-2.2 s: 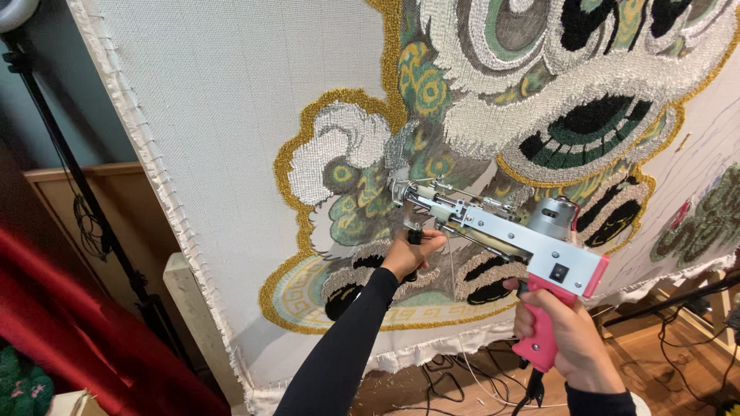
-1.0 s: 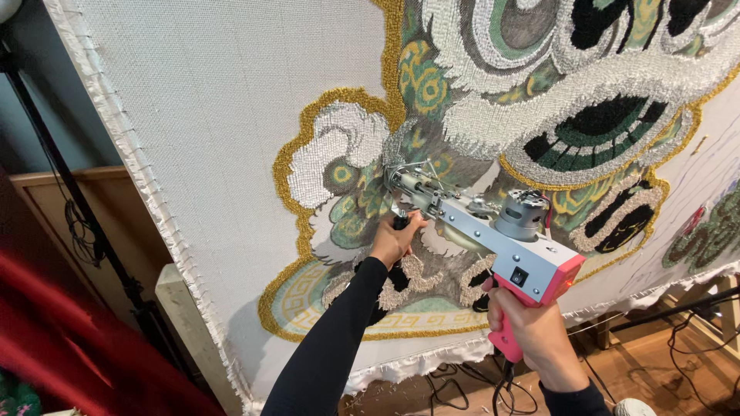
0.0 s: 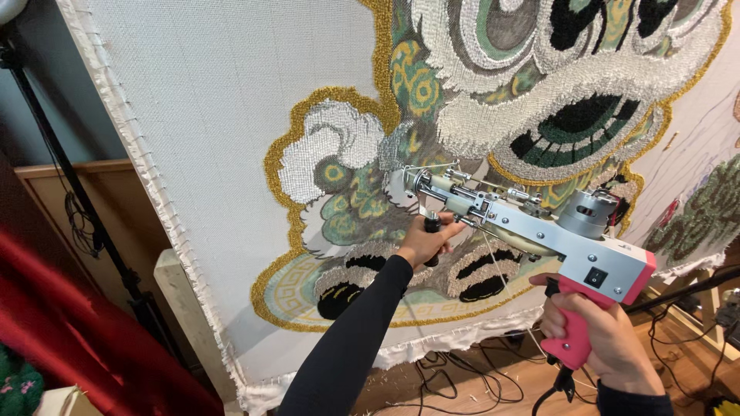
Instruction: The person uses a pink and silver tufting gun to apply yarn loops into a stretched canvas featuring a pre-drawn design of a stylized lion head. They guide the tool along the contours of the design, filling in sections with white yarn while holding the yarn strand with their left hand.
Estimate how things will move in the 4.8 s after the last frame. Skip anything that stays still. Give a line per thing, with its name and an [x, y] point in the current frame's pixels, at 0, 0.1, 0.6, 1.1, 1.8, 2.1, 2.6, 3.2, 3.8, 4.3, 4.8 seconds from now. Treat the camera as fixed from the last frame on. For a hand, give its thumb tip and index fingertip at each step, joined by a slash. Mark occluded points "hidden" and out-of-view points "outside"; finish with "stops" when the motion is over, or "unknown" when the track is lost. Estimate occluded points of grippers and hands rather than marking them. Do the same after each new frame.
pink and silver tufting gun: [548, 238] [551, 239] [542, 248] [546, 248] [425, 225] [432, 245] [441, 297] [433, 309] [464, 248] [492, 251] [499, 255]
white yarn strand: [501, 277] [502, 279] [490, 292] [480, 332] [448, 302] [440, 316] [692, 268] [556, 127] [411, 374] stops
left hand: [460, 224]/[457, 219] [460, 227]/[455, 214] [458, 240]/[454, 243] [451, 258]/[459, 257] [349, 259]/[354, 262] [353, 270]/[357, 271] [352, 293]/[352, 303] [348, 310]/[347, 318] [384, 276]/[388, 276] [411, 275]/[416, 281] [420, 275]/[417, 282]
right hand: [561, 298]/[537, 281] [564, 300]/[539, 282] [557, 310]/[536, 294] [622, 294]/[542, 285] [647, 297]/[651, 309] [699, 221]/[686, 221] [620, 73]/[612, 74] [581, 91]/[576, 95] [586, 225]/[528, 232] [523, 276]/[523, 287] [528, 281]/[530, 290]

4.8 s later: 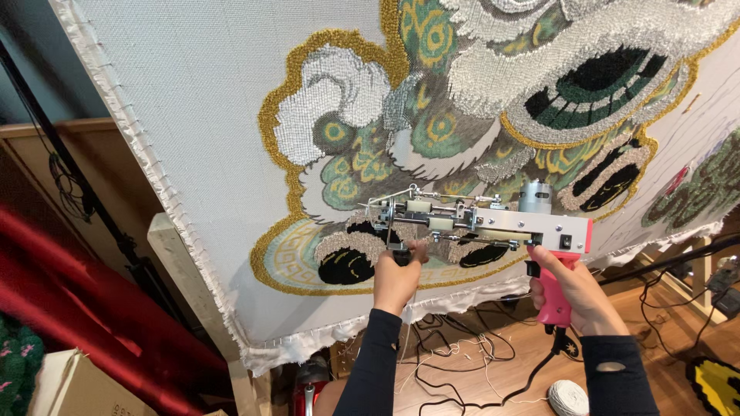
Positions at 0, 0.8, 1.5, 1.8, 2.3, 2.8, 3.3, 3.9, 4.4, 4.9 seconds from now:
pink and silver tufting gun: [506, 224] [523, 224] [528, 212] [527, 211] [523, 209] [505, 203] [471, 213] [469, 208] stops
white yarn strand: [408, 335] [417, 298] [416, 287] [415, 286] [415, 283] [409, 277] [404, 270] [413, 264] [418, 259] [380, 270]
left hand: [423, 244]/[419, 251] [440, 229]/[424, 236] [438, 215]/[424, 221] [436, 214]/[424, 220] [436, 210]/[424, 217] [419, 198]/[411, 209] [404, 200]/[376, 221] [392, 189]/[382, 206] stops
right hand: [536, 251]/[536, 261] [543, 264]/[534, 270] [539, 257]/[540, 260] [538, 256]/[539, 259] [535, 253]/[537, 256] [510, 247]/[512, 250] [465, 252]/[468, 248] [460, 253]/[462, 253] [457, 249]/[463, 252] [456, 251]/[454, 247]

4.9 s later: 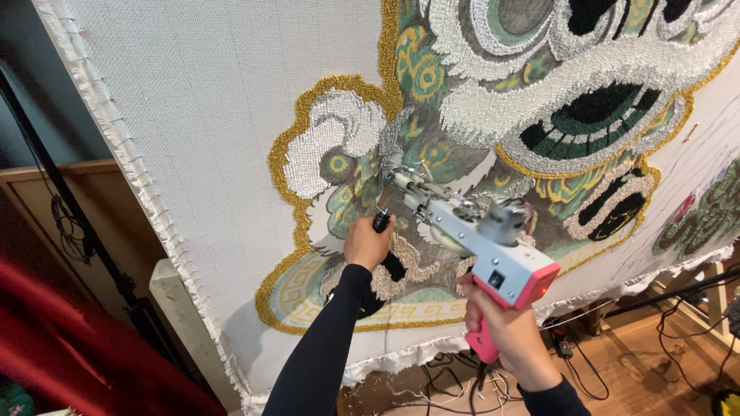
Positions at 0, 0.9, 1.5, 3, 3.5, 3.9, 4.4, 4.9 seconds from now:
pink and silver tufting gun: [476, 242] [475, 238] [483, 240] [555, 258] [536, 265] [530, 257] [506, 245] [486, 240]
white yarn strand: [387, 312] [425, 302] [426, 305] [445, 317] [424, 330] [426, 323] [421, 312] [409, 297]
left hand: [394, 218]/[383, 239] [397, 211]/[385, 231] [402, 210]/[390, 229] [461, 246]/[458, 238] [443, 259]/[441, 265] [436, 257]/[434, 263] [432, 238]/[430, 240] [419, 224]/[415, 225]
right hand: [465, 291]/[463, 286] [471, 285]/[470, 286] [481, 291]/[480, 291] [571, 328]/[539, 308] [551, 330]/[521, 312] [545, 322]/[516, 305] [514, 303]/[494, 291] [490, 294]/[483, 292]

